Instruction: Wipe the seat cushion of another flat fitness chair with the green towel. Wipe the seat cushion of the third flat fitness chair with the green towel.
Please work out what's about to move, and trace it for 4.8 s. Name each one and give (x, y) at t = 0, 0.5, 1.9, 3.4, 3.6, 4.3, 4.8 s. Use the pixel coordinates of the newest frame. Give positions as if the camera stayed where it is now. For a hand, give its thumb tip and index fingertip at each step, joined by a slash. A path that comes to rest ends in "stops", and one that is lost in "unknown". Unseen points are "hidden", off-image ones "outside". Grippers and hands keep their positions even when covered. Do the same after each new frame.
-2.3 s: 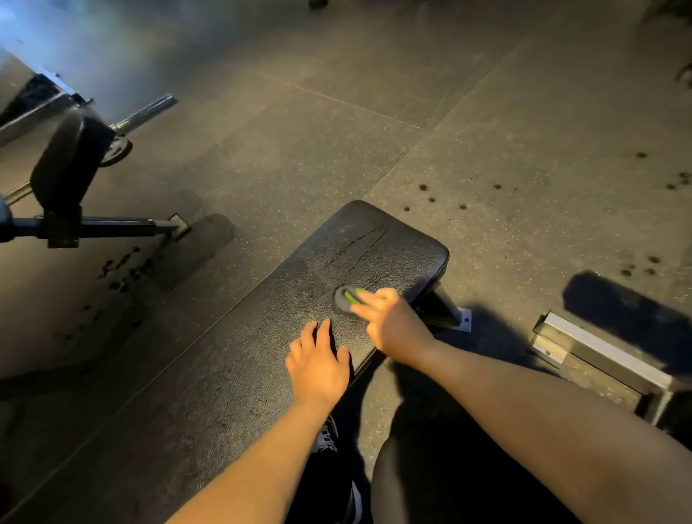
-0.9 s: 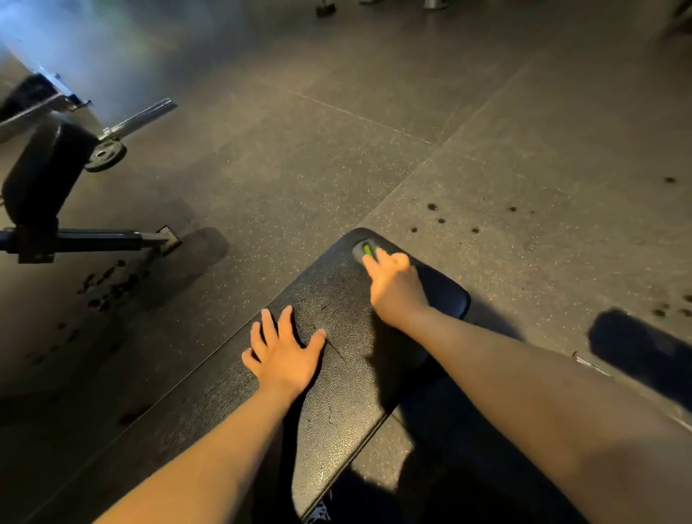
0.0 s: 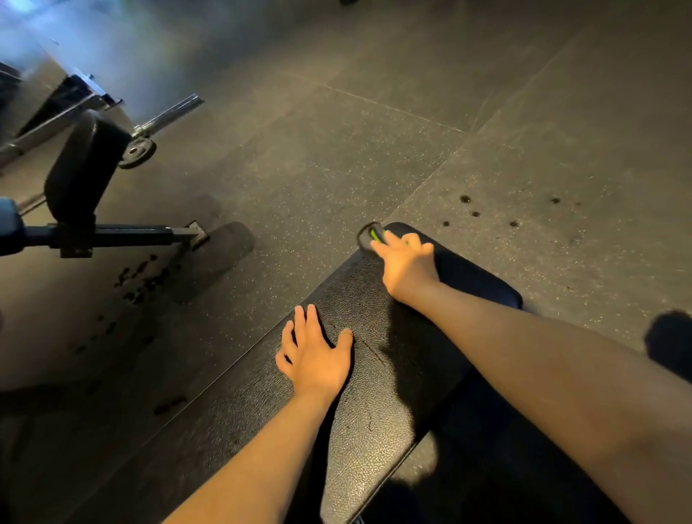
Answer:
green and gray towel: (371, 236) (364, 231) (153, 91) outside outside outside outside
left hand: (346, 327)/(308, 304) (382, 294)/(361, 271) (140, 86)/(173, 126) outside outside outside outside
right hand: (390, 265)/(375, 241) (383, 254)/(366, 231) (141, 131)/(161, 74) outside outside outside outside

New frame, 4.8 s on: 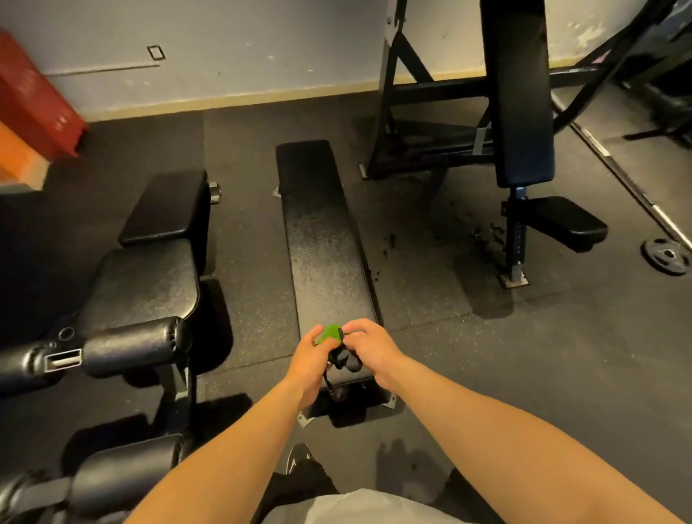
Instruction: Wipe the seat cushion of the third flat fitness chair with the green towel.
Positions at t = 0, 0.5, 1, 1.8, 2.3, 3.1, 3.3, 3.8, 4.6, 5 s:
green and gray towel: (336, 344) (391, 387) (359, 408) (328, 393) (342, 390) (352, 379) (346, 382) (339, 385) (361, 383) (377, 376)
left hand: (341, 343)/(335, 333) (387, 393)/(382, 382) (362, 415)/(357, 406) (335, 395)/(330, 389) (350, 395)/(345, 387) (359, 387)/(350, 374) (352, 393)/(342, 380) (345, 387)/(342, 380) (368, 386)/(359, 377) (382, 378)/(378, 369)
right hand: (346, 342)/(342, 332) (406, 375)/(396, 375) (379, 376)/(368, 376) (355, 371)/(346, 373) (358, 372)/(349, 372) (358, 366)/(349, 367) (357, 366)/(349, 367) (358, 364)/(348, 372) (380, 358)/(368, 363) (385, 361)/(370, 363)

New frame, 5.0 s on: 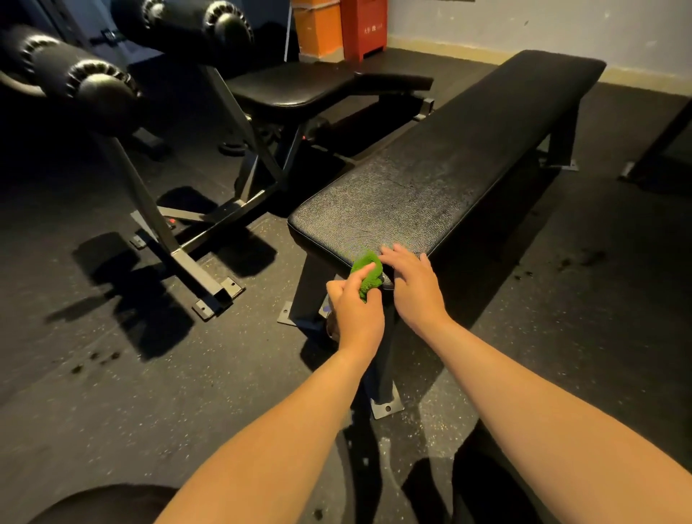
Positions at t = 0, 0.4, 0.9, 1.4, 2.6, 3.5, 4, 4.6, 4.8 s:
green and gray towel: (369, 273) (382, 283) (421, 290) (424, 280) (443, 234) (439, 245) (465, 208) (498, 176) (502, 174)
left hand: (372, 288)/(378, 264) (382, 301)/(375, 264) (423, 307)/(422, 277) (395, 271)/(393, 243) (392, 269)/(385, 246) (438, 257)/(425, 230) (463, 223)/(458, 197) (487, 197)/(481, 170) (489, 194)/(484, 169)
right hand: (404, 279)/(378, 252) (407, 274)/(392, 241) (437, 274)/(441, 252) (428, 279)/(434, 267) (454, 233)/(449, 225) (440, 248)/(443, 243) (473, 206)/(473, 204) (501, 176)/(504, 171) (498, 174)/(503, 171)

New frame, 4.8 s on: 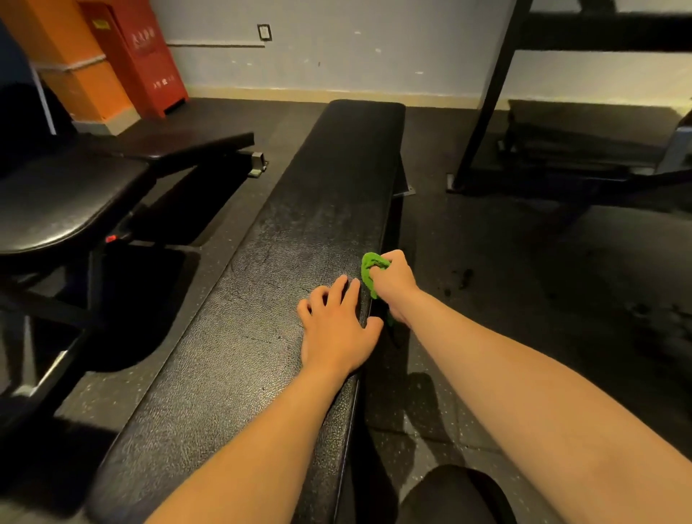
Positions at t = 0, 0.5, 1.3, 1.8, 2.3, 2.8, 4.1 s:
green and gray towel: (373, 270) (371, 284) (383, 246) (389, 239) (380, 212) (387, 187) (392, 186)
left hand: (374, 314)/(354, 277) (373, 304)/(359, 274) (385, 282)/(366, 258) (386, 273)/(363, 259) (387, 221)/(371, 209) (388, 220)/(371, 205) (392, 197)/(376, 183)
right hand: (369, 271)/(372, 266) (371, 283)/(374, 276) (382, 249)/(385, 242) (400, 242)/(395, 237) (391, 204)/(386, 203) (397, 182)/(391, 180) (396, 185)/(390, 179)

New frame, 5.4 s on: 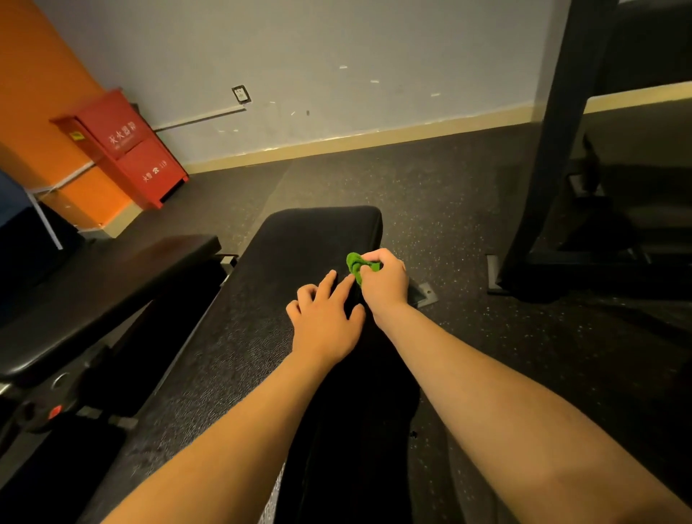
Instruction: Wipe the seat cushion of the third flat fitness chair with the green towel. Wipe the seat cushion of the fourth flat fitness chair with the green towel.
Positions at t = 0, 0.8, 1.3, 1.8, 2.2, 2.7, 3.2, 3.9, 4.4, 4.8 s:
green and gray towel: (360, 266) (376, 213) (365, 246) (374, 209) (365, 240) (338, 311) (293, 443) hidden hidden hidden
left hand: (360, 301)/(352, 268) (362, 279)/(355, 251) (364, 278)/(351, 250) (362, 276)/(350, 252) (362, 277)/(348, 253) (341, 365)/(320, 330) outside/(275, 465) unknown
right hand: (367, 266)/(362, 258) (384, 215)/(378, 205) (379, 243)/(368, 233) (380, 211)/(374, 201) (374, 243)/(366, 231) (347, 320)/(336, 301) (308, 459)/(295, 424) unknown

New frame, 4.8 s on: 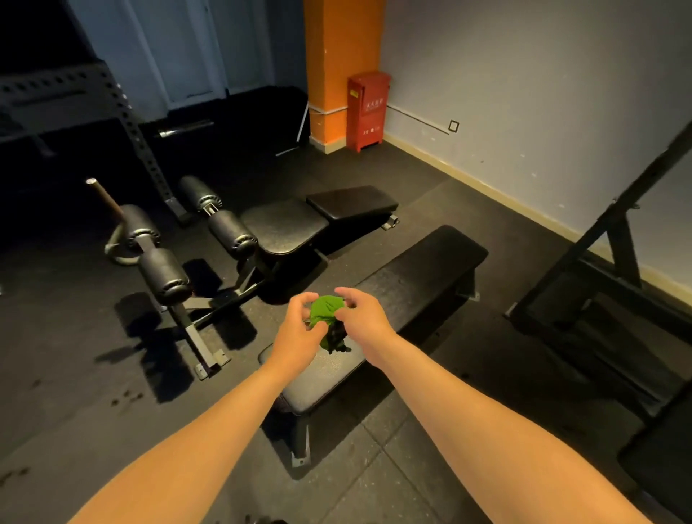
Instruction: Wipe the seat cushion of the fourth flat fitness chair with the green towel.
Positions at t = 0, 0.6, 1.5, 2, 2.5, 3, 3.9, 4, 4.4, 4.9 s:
green and gray towel: (329, 320) outside outside outside outside (43, 61) (156, 45) (168, 40) (192, 39) (205, 23)
left hand: (324, 320)/(318, 296) outside outside outside outside (29, 65)/(37, 64) (149, 43)/(152, 44) (160, 38)/(164, 42) (183, 34)/(187, 39) (198, 23)/(198, 23)
right hand: (341, 311)/(336, 289) (14, 323)/(1, 325) outside outside outside (53, 56)/(41, 43) (166, 40)/(161, 33) (178, 35)/(174, 29) (203, 30)/(201, 27) (214, 20)/(215, 16)

